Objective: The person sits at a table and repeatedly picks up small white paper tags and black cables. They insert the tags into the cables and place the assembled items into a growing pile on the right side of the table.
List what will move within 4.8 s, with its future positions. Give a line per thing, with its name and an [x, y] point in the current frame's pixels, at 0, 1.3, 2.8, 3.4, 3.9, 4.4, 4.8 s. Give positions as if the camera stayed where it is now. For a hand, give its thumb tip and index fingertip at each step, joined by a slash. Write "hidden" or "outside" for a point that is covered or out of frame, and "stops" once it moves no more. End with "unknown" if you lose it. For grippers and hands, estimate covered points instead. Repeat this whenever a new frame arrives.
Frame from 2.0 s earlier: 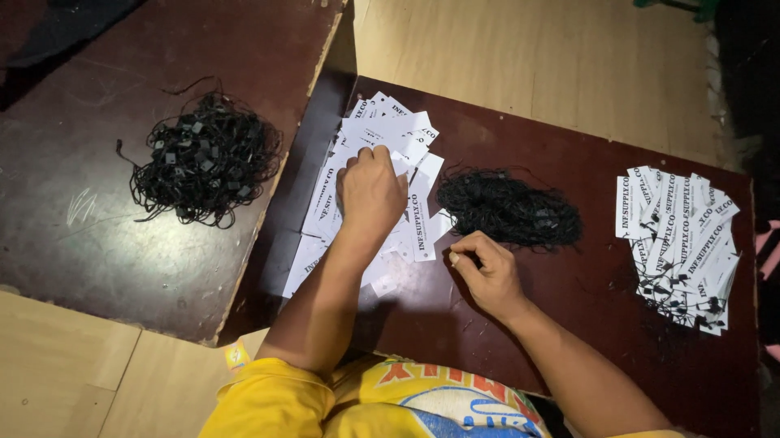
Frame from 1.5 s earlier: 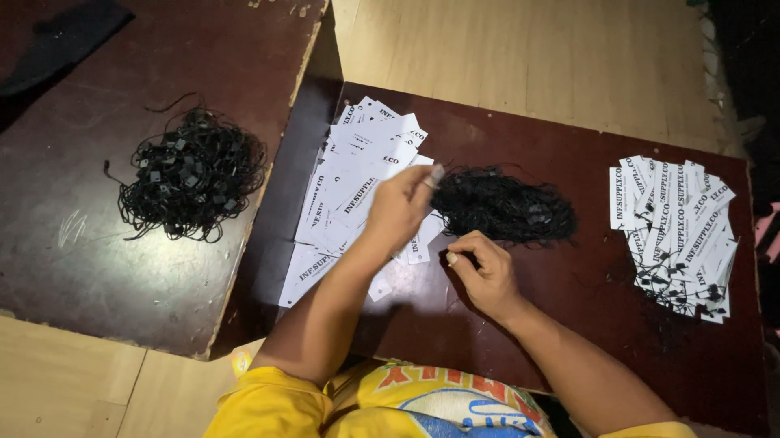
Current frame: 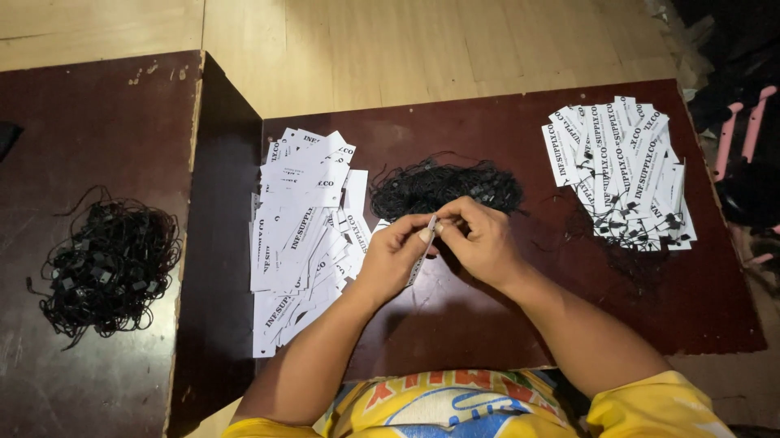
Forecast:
white paper tag: [422, 249] [413, 262] [415, 256] [410, 271] stops
left hand: [429, 232]/[438, 216] [426, 230]/[427, 230] [420, 229]/[424, 234] [419, 227]/[421, 233] stops
right hand: [443, 225]/[441, 217] [429, 234]/[425, 230] [425, 238]/[423, 225] [418, 245]/[424, 227] [419, 245]/[431, 238] [420, 244]/[429, 236] [422, 243]/[425, 228]

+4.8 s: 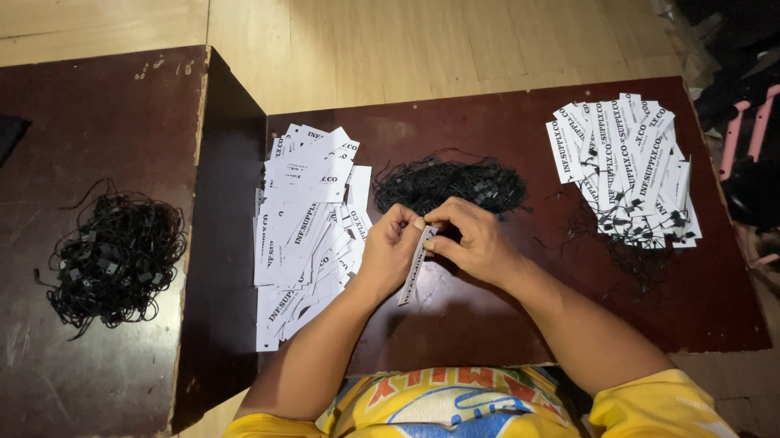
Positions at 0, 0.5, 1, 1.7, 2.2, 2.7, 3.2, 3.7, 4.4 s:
white paper tag: [414, 264] [414, 265] [412, 268] [403, 257] [401, 255] [417, 219] [415, 218] [424, 209] [424, 194]
left hand: [419, 222]/[420, 228] [412, 217]/[414, 223] [408, 214]/[412, 220] [396, 206]/[399, 211] [387, 200]/[384, 205] [429, 233]/[426, 224] [409, 223]/[407, 208] [414, 223]/[419, 218] [398, 211]/[398, 221]
right hand: [425, 239]/[428, 224] [428, 234]/[426, 225] [428, 240]/[430, 234] [434, 236]/[433, 237] [433, 243]/[433, 238] [444, 217]/[444, 212] [444, 217]/[445, 209] [454, 206]/[454, 200] [450, 204]/[448, 189]

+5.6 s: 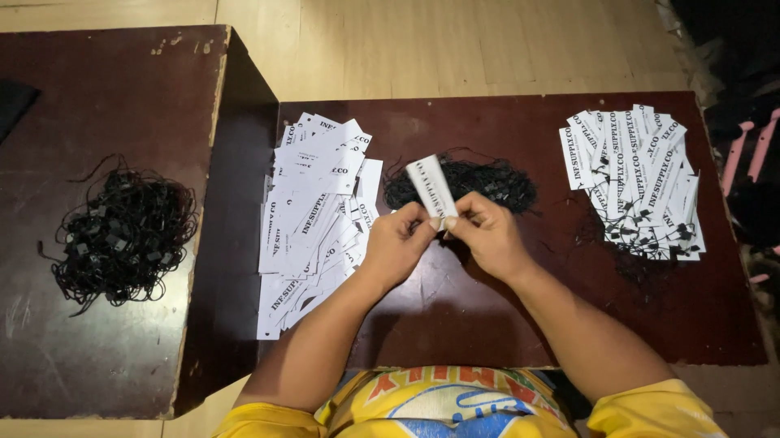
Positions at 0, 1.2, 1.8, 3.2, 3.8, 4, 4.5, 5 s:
white paper tag: [431, 190] [493, 154] [578, 187] [612, 178] stops
thin black cable: [436, 236] [469, 245] [512, 246] hidden hidden hidden hidden hidden
left hand: [434, 225]/[432, 229] [460, 243]/[464, 245] [486, 273]/[491, 233] [477, 263]/[480, 228] [464, 245]/[470, 221] [467, 250]/[472, 226] [464, 243]/[474, 234] [491, 238]/[490, 190]
right hand: [444, 220]/[446, 217] [509, 183]/[507, 183] [582, 220]/[588, 213] [581, 218]/[584, 209] [517, 224]/[517, 215] [514, 226]/[516, 221] [515, 224]/[520, 226] [498, 211]/[499, 214]

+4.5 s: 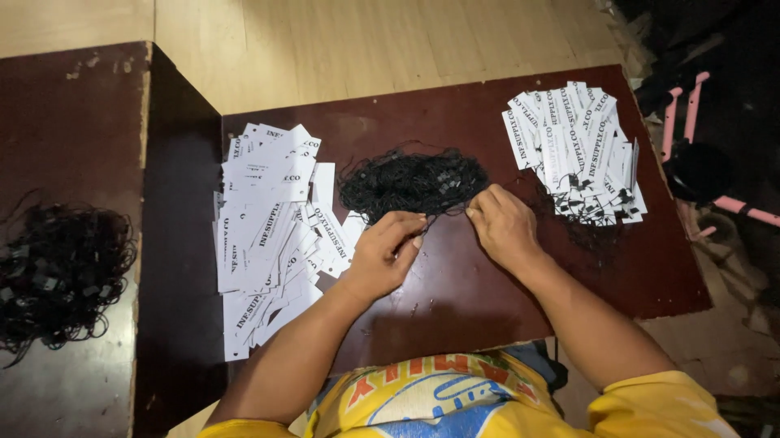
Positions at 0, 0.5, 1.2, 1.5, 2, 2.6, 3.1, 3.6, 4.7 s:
thin black cable: [446, 214] [445, 212] [446, 212] [446, 211] [440, 223] [446, 217] [459, 207] [467, 205] [443, 229]
left hand: [420, 236]/[428, 226] [446, 227]/[439, 180] [440, 224]/[446, 212] [439, 222]/[443, 217] [441, 224]/[441, 225] [439, 220]/[442, 218] [437, 220]/[438, 218] [434, 217]/[434, 218] [440, 224]/[434, 230]
right hand: [471, 210]/[476, 212] [451, 200]/[452, 202] [452, 210]/[449, 210] [457, 208]/[450, 209] [437, 231]/[431, 213] [455, 212]/[450, 210] [486, 203]/[483, 202] [518, 195]/[511, 188] [447, 237]/[437, 215]

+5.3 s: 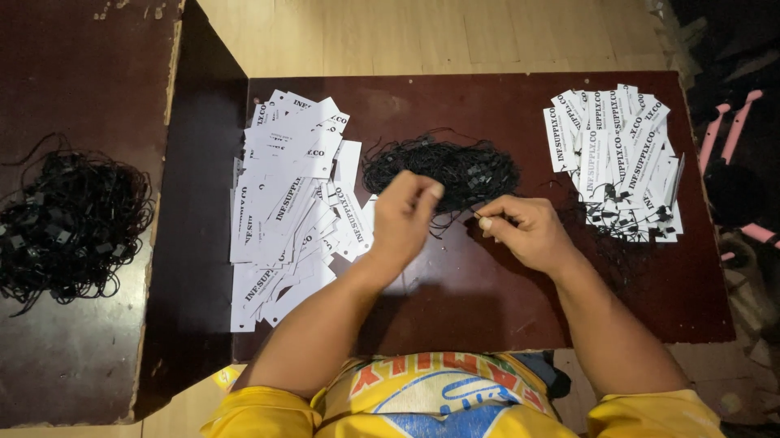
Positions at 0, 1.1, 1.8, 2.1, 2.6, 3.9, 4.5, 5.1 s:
thin black cable: [456, 220] [468, 221] [465, 224] [465, 222] [468, 222] [440, 233] [441, 232] [407, 262]
left hand: [438, 187]/[436, 190] [468, 226]/[467, 215] [468, 223]/[472, 212] [466, 218]/[475, 202] [471, 224]/[479, 208] [351, 173]/[331, 162] [329, 182]/[310, 160] [323, 156]/[314, 155]
right hand: [483, 220]/[476, 219] [469, 228]/[470, 234] [465, 234]/[472, 229] [465, 229]/[469, 231] [467, 227]/[473, 234] [448, 238]/[453, 243] [450, 235]/[455, 242] [408, 259]/[413, 266]

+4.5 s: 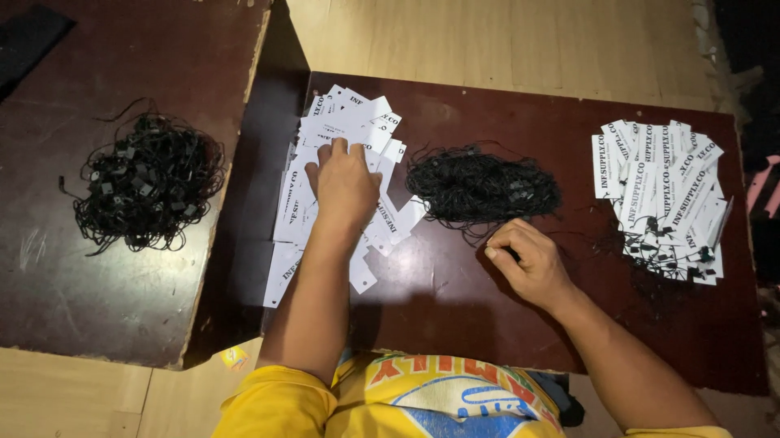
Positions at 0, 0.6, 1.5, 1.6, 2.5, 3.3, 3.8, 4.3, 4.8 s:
thin black cable: [479, 241] [442, 266] [443, 247] [445, 246] [466, 233] [493, 224] [492, 223] [492, 225] [482, 225]
white paper tag: hidden hidden [360, 130] [367, 129] [428, 186] [476, 219] [477, 220] [478, 220] [453, 247]
left hand: [374, 179]/[359, 156] [373, 154]/[364, 152] [358, 139]/[350, 138] [357, 139]/[355, 142] [425, 161]/[447, 165] [480, 221]/[495, 204] [480, 225]/[495, 210] [485, 231]/[495, 209] [479, 220]/[481, 219]
right hand: [488, 245]/[491, 253] [443, 262]/[447, 270] [445, 250]/[448, 255] [446, 249]/[449, 255] [474, 230]/[477, 234] [500, 212]/[502, 217] [496, 213]/[497, 219] [497, 212]/[498, 217] [482, 224]/[485, 229]

